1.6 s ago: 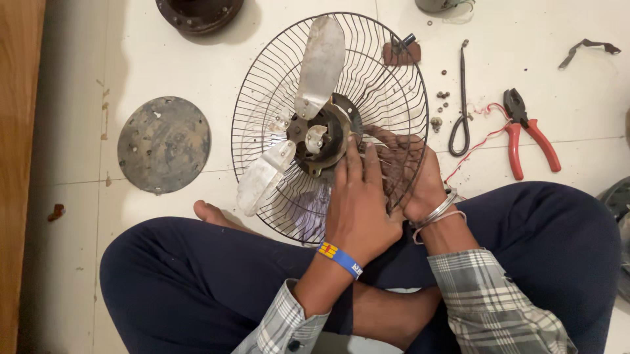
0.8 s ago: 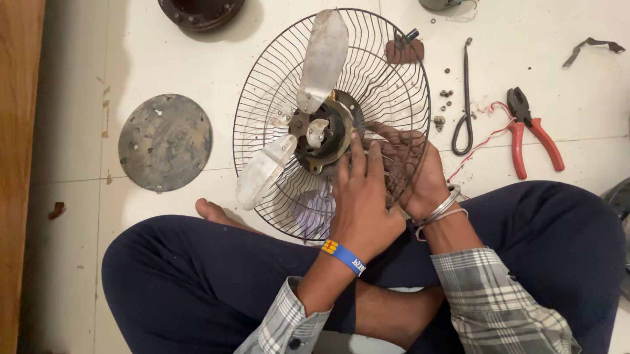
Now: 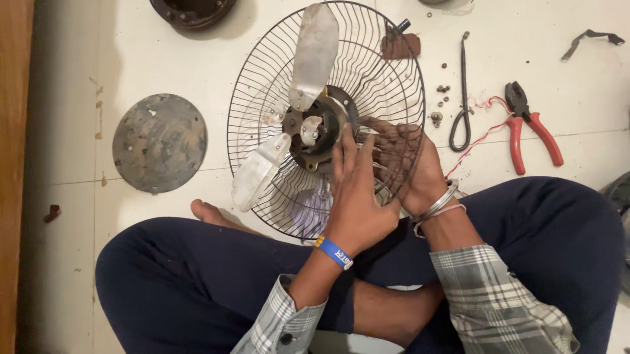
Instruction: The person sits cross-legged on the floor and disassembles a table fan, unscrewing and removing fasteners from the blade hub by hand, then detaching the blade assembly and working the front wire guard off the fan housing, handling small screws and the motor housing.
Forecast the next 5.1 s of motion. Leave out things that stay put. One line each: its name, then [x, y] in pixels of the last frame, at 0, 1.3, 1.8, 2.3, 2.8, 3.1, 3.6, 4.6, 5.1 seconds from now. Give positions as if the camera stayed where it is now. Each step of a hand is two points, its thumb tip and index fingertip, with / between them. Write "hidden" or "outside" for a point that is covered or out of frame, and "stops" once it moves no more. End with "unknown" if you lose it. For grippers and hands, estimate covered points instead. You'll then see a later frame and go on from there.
wire fan guard with motor and blades: [324, 123] [322, 128] [319, 128] [317, 129] [325, 129] [324, 136] [322, 136] [315, 124] [317, 122]
left hand: [402, 195]/[366, 134] [406, 195]/[347, 136] [390, 200]/[365, 141] [400, 189]/[362, 138] [407, 197]/[364, 140] [400, 203]/[371, 158] [384, 210]/[385, 200] [371, 196]/[374, 180] [380, 197]/[380, 177]
right hand: [401, 128]/[365, 123] [404, 119]/[366, 119] [405, 118]/[367, 119] [454, 76]/[453, 65] [442, 67]/[442, 61] [442, 59]/[444, 57] [451, 58]/[445, 65] [370, 125]/[361, 121] [369, 127]/[364, 126]

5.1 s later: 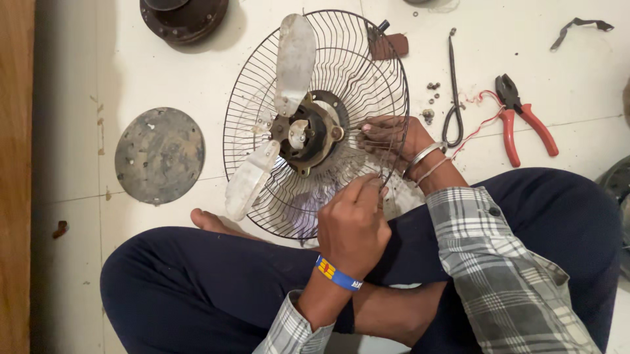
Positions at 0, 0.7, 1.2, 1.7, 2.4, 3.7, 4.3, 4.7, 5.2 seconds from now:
left hand: [380, 200]/[379, 181] [382, 202]/[382, 182] [382, 203]/[383, 181] [383, 202]/[384, 182] [384, 205]/[385, 183] [357, 159]/[331, 129] [349, 158]/[342, 129] stops
right hand: [367, 130]/[363, 128] [371, 125]/[366, 124] [363, 123]/[372, 133] [365, 110]/[369, 125] [360, 113]/[364, 132] [372, 121]/[360, 123] [367, 112]/[366, 132] [357, 122]/[352, 128] [362, 119]/[359, 131]

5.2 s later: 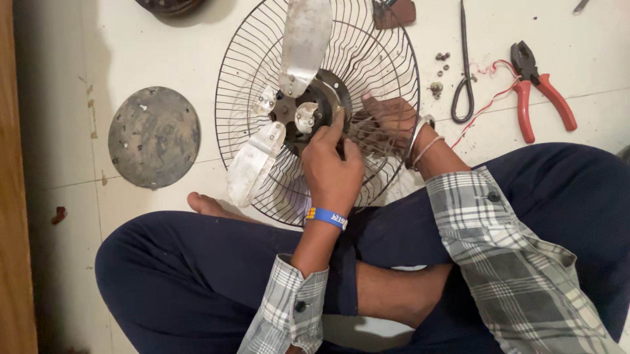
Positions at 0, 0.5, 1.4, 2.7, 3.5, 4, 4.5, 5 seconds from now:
right hand: [364, 98]/[361, 110] [343, 124]/[330, 114] [343, 106]/[339, 105] [364, 119]/[349, 100] [358, 134]/[341, 119] [371, 109]/[353, 95] [355, 131]/[338, 113] [344, 127]/[331, 119]

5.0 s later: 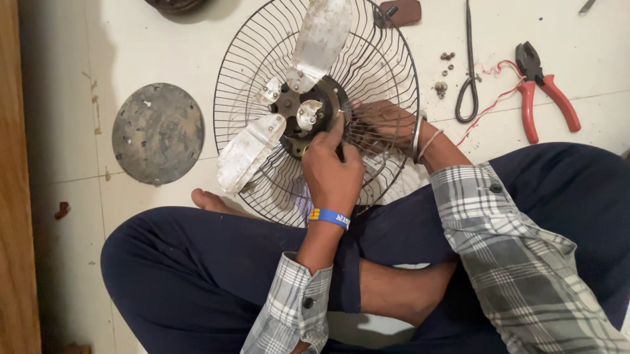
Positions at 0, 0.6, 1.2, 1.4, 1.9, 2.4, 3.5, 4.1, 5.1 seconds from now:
wire fan guard with motor and blades: [316, 112] [317, 112] [315, 113] [314, 113] [321, 112] [331, 109] [336, 104] [337, 100] [356, 92]
left hand: [346, 146]/[341, 115] [346, 144]/[339, 117] [341, 143]/[335, 114] [341, 143]/[335, 114] [355, 144]/[345, 112] [355, 138]/[344, 111] [240, 112]/[238, 112] [251, 107]/[252, 93] [283, 99]/[277, 91]
right hand: [345, 128]/[332, 119] [360, 116]/[351, 107] [350, 100]/[340, 109] [358, 100]/[344, 108] [367, 106]/[352, 111] [388, 93]/[368, 96] [423, 71]/[426, 71] [412, 85]/[423, 46] [334, 156]/[329, 110]

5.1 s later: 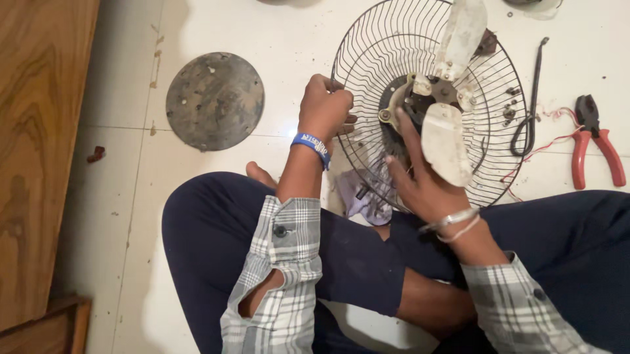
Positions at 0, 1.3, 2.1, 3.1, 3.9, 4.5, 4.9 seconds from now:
wire fan guard with motor and blades: [428, 106] [353, 69] [443, 67] [500, 58] [547, 36] [553, 12] [530, 17]
left hand: [348, 97]/[341, 88] [337, 70]/[286, 38] [488, 71]/outside [483, 193]/[484, 133] [494, 146]/[484, 121] [498, 117]/[487, 94] [506, 117]/[495, 92]
right hand: [391, 163]/[401, 117] [323, 135]/[318, 85] [427, 153]/[446, 10] [528, 125]/outside [564, 122]/outside [545, 123]/outside [523, 130]/outside

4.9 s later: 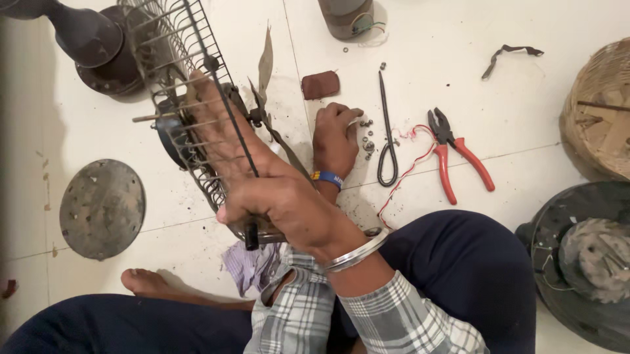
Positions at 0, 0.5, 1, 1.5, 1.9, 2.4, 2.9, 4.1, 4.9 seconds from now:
wire fan guard with motor and blades: [202, 120] [216, 115] [228, 114] [206, 127] [213, 126] [220, 123] [228, 108] [225, 107] [220, 109]
small metal nut: hidden hidden hidden hidden [175, 215] [160, 113] [171, 107] [162, 105] [161, 108]
left hand: [365, 137]/[351, 116] [365, 141]/[354, 119] [354, 167]/[346, 144] [327, 270]/[321, 260] [163, 210]/[162, 201] [153, 117]/[157, 104] [169, 111]/[170, 95] [164, 91]/[171, 93] [162, 94]/[161, 88]
right hand: [229, 215]/[207, 89] [244, 199]/[214, 83] [260, 195]/[220, 68] [251, 209]/[208, 90] [250, 214]/[213, 92] [263, 208]/[228, 94] [251, 199]/[226, 79] [268, 196]/[238, 76] [256, 198]/[234, 74]

